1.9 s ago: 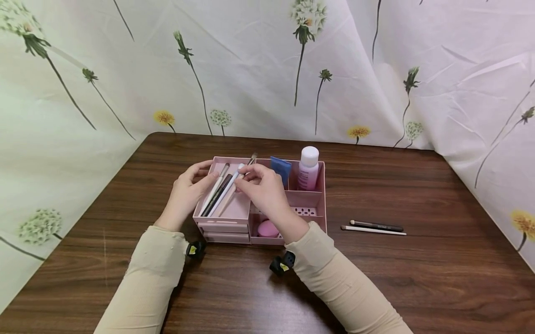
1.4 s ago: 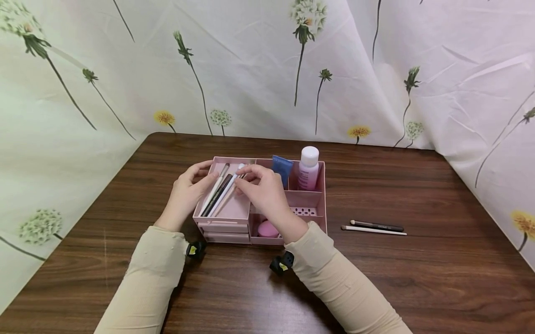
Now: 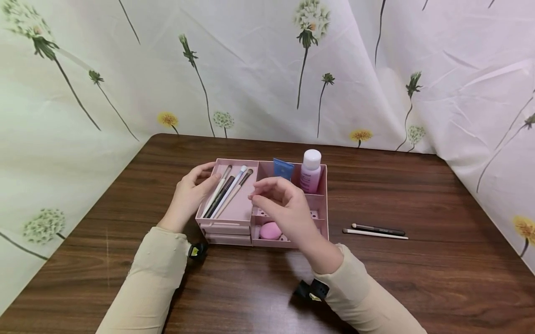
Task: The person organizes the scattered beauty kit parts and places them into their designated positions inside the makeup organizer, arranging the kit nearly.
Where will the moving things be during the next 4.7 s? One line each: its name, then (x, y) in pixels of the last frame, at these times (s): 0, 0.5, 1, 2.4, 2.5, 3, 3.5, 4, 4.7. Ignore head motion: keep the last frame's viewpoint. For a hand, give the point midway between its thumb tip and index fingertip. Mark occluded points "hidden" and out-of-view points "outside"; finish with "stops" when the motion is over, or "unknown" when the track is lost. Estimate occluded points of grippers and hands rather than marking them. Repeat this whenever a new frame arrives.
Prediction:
right hand: (242, 192) (255, 198) (271, 204) (312, 199) (317, 200) (334, 206) (338, 213) (341, 219) (347, 228)

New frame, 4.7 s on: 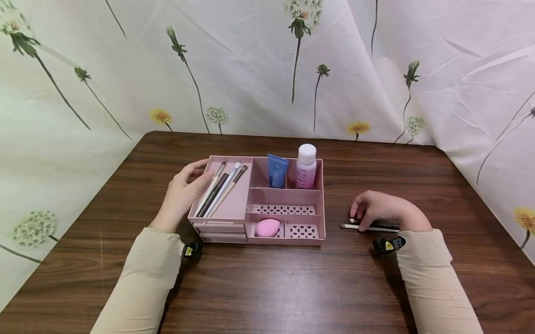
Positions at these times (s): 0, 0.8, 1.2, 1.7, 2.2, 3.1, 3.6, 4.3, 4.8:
thick black makeup brush with pale tip: (376, 224) (377, 222) (375, 215) (366, 200) (356, 190) (342, 186) (329, 190) (313, 193) (303, 195)
right hand: (345, 224) (350, 224) (343, 214) (334, 188) (331, 173) (330, 165) (321, 168) (310, 172) (304, 176)

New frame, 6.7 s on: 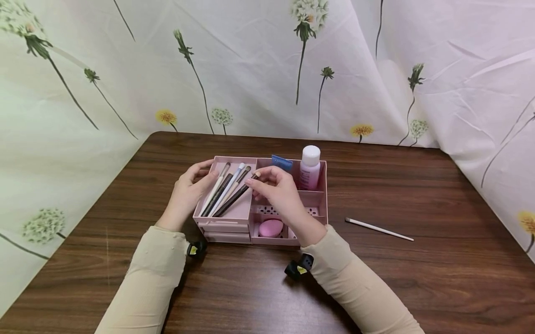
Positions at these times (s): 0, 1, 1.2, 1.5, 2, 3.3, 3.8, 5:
right hand: (239, 178) (237, 176) (238, 175) (243, 177) (256, 185) (285, 192) (298, 203) (336, 208)

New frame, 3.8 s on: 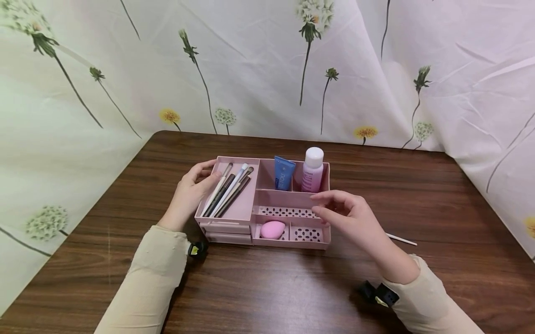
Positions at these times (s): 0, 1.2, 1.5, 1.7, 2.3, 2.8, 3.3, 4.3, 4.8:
slim white makeup brush: (389, 236) (389, 236) (389, 236) (382, 234) (382, 237) (381, 235) (370, 224) (342, 203) (320, 192)
right hand: (301, 205) (339, 211) (347, 219) (353, 227) (360, 232) (357, 231) (348, 215) (329, 188) (313, 177)

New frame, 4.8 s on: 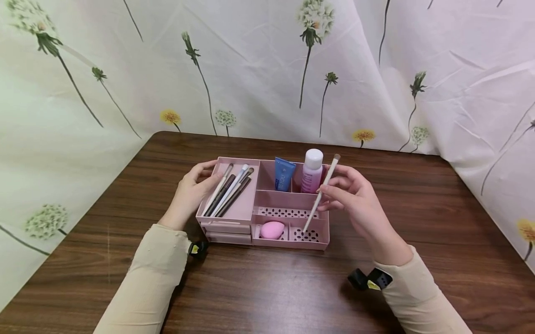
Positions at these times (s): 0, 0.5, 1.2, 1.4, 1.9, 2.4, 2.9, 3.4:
slim white makeup brush: (322, 192) (300, 182) (273, 182) (267, 181) (246, 181) (236, 183) (233, 187) (231, 192)
right hand: (313, 178) (296, 166) (273, 159) (266, 159) (250, 158) (237, 163) (231, 165) (226, 172)

